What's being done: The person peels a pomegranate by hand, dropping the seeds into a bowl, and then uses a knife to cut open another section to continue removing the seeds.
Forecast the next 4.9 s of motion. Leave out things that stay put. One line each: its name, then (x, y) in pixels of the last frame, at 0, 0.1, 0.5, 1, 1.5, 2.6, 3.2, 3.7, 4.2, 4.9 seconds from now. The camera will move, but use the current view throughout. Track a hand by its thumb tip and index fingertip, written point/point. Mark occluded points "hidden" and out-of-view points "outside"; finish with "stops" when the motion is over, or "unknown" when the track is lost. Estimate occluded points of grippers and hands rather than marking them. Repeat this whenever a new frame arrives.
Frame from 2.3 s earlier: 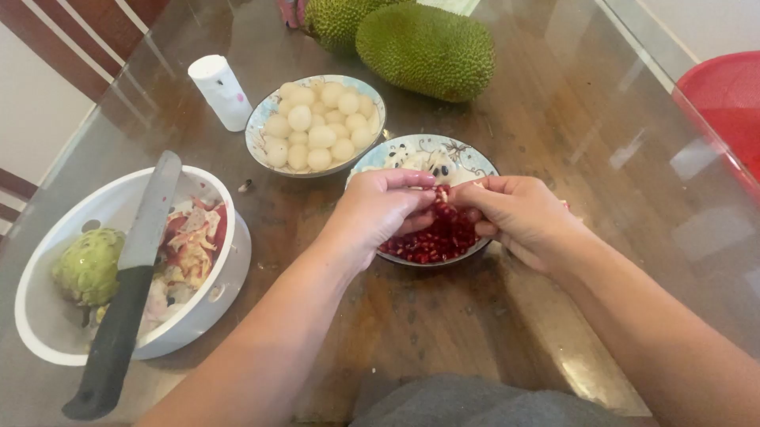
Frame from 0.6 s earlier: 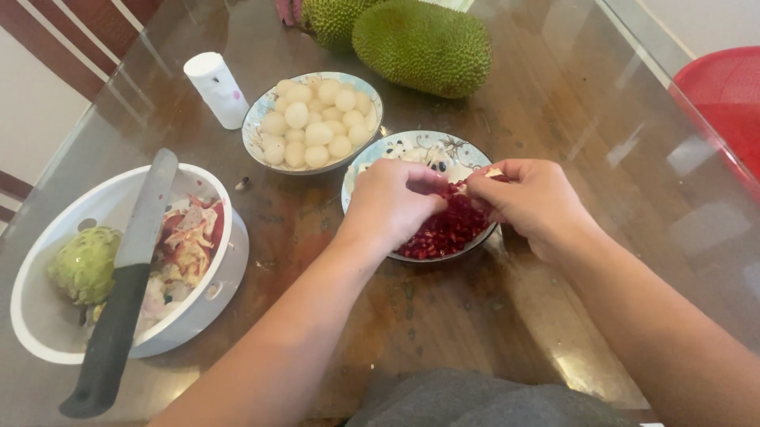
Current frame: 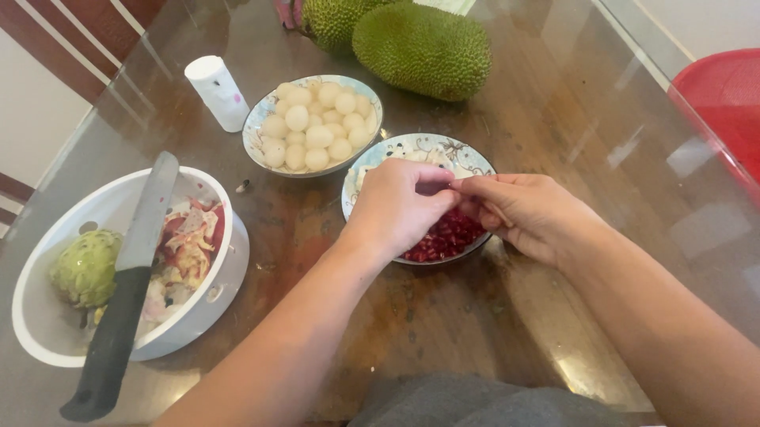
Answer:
small pomegranate piece: (463, 190) (463, 189) (459, 188) (464, 185) (463, 187) (467, 186) (465, 182) (461, 183) (435, 187) (427, 192)
left hand: (454, 196)/(452, 179) (452, 195)/(450, 179) (443, 189)/(452, 177) (440, 185)/(451, 181) (446, 193)/(451, 184) (440, 203)/(445, 187) (450, 192)/(450, 184) (448, 184)/(452, 174) (394, 190)/(399, 185) (306, 181)/(302, 174)
right hand: (465, 185)/(463, 194) (468, 185)/(462, 191) (469, 185)/(465, 189) (460, 188)/(456, 190) (459, 190)/(459, 197) (474, 184)/(470, 186) (472, 179)/(466, 183) (473, 181)/(463, 173) (427, 167)/(417, 169) (431, 174)/(402, 161)

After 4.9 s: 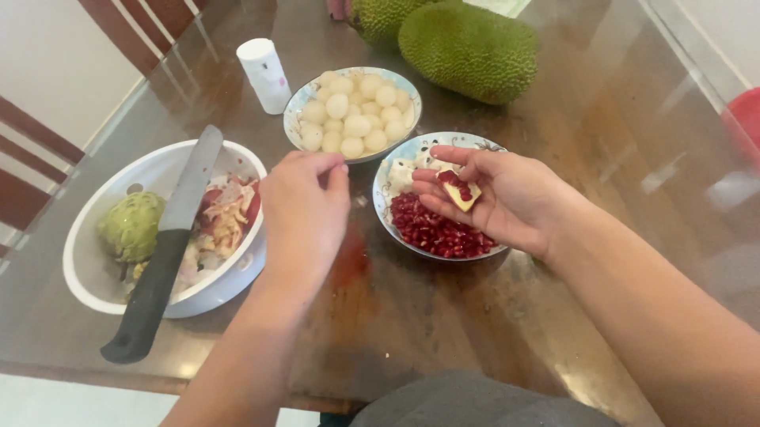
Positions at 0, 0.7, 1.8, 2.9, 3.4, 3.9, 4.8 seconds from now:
small pomegranate piece: (458, 190) (490, 189) (477, 193) (484, 197) (488, 197) (488, 197) (497, 197)
left hand: (341, 166)/(337, 159) (406, 168)/(403, 168) (466, 174)/(468, 169) (483, 177)/(483, 176) (489, 188)/(492, 184) (481, 180)/(484, 185) (478, 195)/(480, 186)
right hand: (465, 172)/(436, 156) (496, 173)/(484, 157) (501, 180)/(488, 173) (491, 187)/(487, 180) (497, 187)/(488, 185) (496, 186)/(488, 183) (510, 185)/(499, 181)

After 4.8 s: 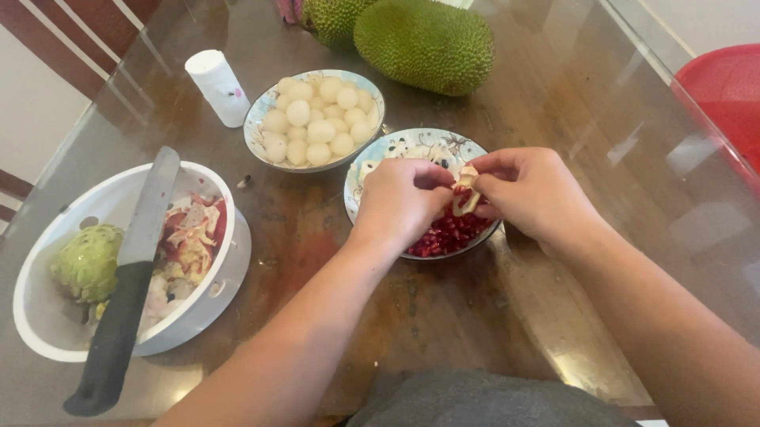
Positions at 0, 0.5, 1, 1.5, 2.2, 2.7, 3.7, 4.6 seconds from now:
small pomegranate piece: (465, 191) (466, 185) (462, 176) (459, 174) (468, 176) (461, 170) (457, 177) (450, 163)
left hand: (446, 191)/(448, 182) (453, 182)/(451, 183) (459, 186)/(456, 174) (446, 179)/(448, 163) (267, 116)/(222, 99) (452, 181)/(458, 166) (449, 175)/(449, 171) (451, 172)/(450, 188)

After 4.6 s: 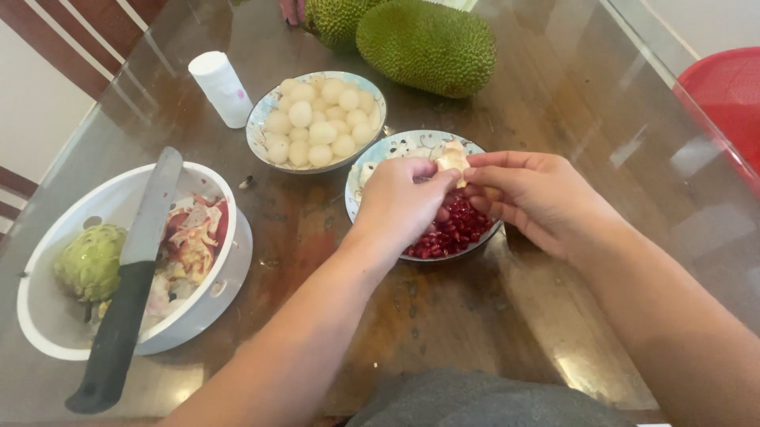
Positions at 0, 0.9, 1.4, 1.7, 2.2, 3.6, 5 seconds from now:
small pomegranate piece: (452, 164) (214, 195) (215, 205) (215, 205) (215, 205) hidden hidden
large pomegranate section: (530, 223) (530, 223) (530, 223) (541, 214) (528, 182) (307, 156) (148, 165)
black-handled knife: (135, 268) (135, 268) (135, 268) (135, 268) (135, 268) (266, 192) (137, 169)
left hand: (453, 173)/(452, 188) (193, 196)/(230, 192) (399, 162)/(412, 162) (439, 175)/(446, 181) (426, 158)/(431, 168) (297, 130)/(324, 189) (195, 170)/(195, 154)
right hand: (479, 172)/(471, 166) (477, 156)/(461, 167) (551, 160)/(559, 153) (534, 221)/(555, 214) (523, 174)/(526, 181) (373, 108)/(350, 131) (251, 133)/(236, 137)

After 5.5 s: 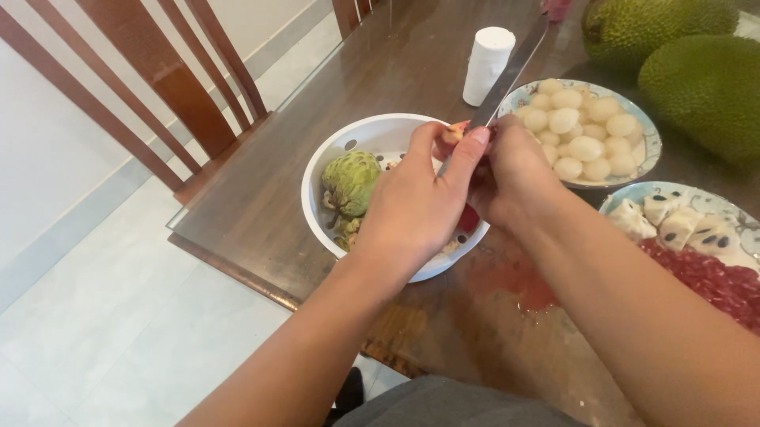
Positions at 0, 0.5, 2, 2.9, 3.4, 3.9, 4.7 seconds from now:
large pomegranate section: (465, 135) (471, 139) (488, 134) (474, 146) (476, 143) (476, 150) (473, 143)
black-handled knife: (470, 138) (437, 162) (371, 174) (413, 147) (457, 159) (450, 152) (439, 157)
left hand: (478, 137)/(454, 150) (449, 126)/(464, 131) (352, 112)/(380, 178) (424, 98)/(390, 186) (489, 132)/(477, 134) (476, 118)/(471, 155) (463, 114)/(460, 167)
right hand: (489, 125)/(463, 127) (486, 122)/(460, 132) (503, 111)/(464, 130) (446, 167)/(443, 166) (455, 177)/(476, 181) (453, 181)/(465, 162) (445, 174)/(469, 162)

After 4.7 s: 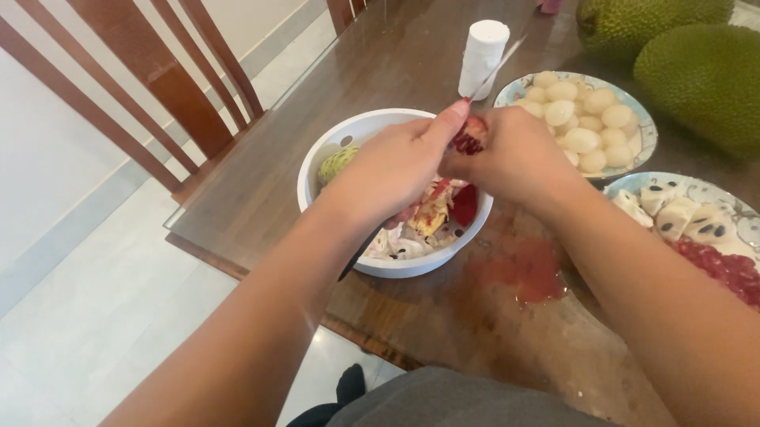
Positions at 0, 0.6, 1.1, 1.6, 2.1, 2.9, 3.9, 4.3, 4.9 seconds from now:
large pomegranate section: (470, 135) (457, 147) (464, 141) (457, 138) (479, 132) (506, 170) (557, 201) (607, 216) (660, 226)
black-handled knife: (435, 148) (413, 165) (416, 167) (385, 176) (389, 179) (390, 212) stops
left hand: (459, 105)/(457, 159) (422, 111)/(417, 170) (421, 114)/(401, 190) (382, 113)/(388, 166) (417, 188)/(375, 142) (500, 105)/(485, 157) (542, 154)/(556, 183) (624, 158)/(593, 208) (651, 184)/(645, 214)
right hand: (443, 167)/(467, 154) (440, 180)/(453, 164) (440, 171)/(444, 162) (438, 167)/(447, 143) (510, 93)/(460, 122) (527, 127)/(489, 151) (587, 176)/(552, 184) (652, 171)/(599, 208) (717, 208)/(664, 216)

